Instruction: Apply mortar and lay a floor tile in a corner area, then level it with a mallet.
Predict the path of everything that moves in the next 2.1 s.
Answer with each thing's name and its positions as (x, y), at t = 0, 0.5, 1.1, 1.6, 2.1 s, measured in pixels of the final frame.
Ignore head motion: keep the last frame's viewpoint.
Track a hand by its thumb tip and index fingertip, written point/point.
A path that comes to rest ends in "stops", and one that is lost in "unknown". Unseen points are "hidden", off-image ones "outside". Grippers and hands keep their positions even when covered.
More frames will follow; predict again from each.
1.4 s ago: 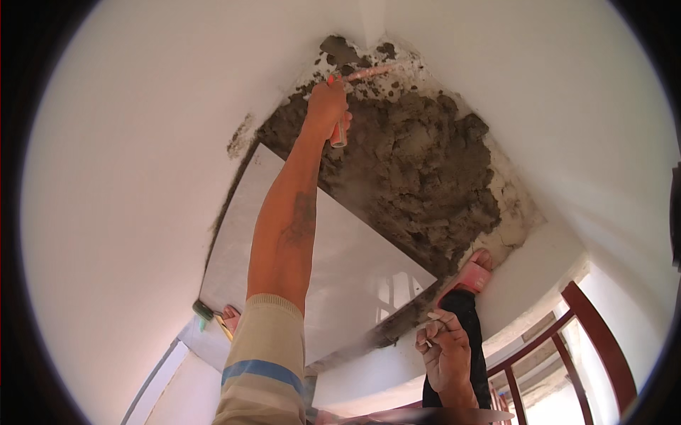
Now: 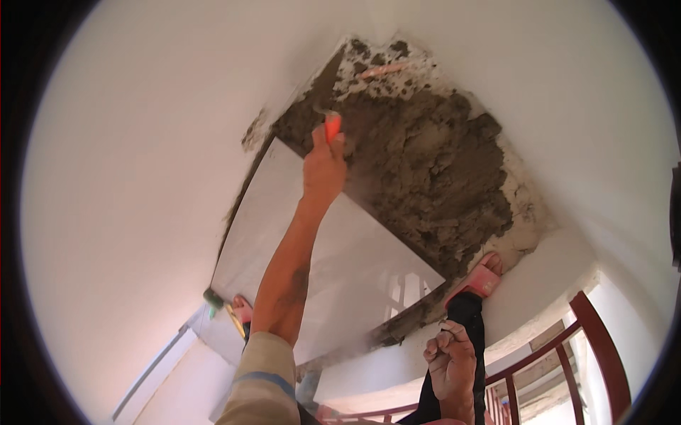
trowel with orange handle: (326, 104) (316, 73) (366, 144) (400, 151) (386, 95)
left hand: (340, 134)/(327, 126) (333, 100)/(318, 99) (377, 172)/(363, 169) (394, 176)/(388, 167) (388, 104)/(373, 119)
right hand: (444, 341)/(446, 324) (436, 336)/(436, 320) (406, 328)/(405, 315) (426, 320)/(425, 308) (436, 324)/(437, 310)

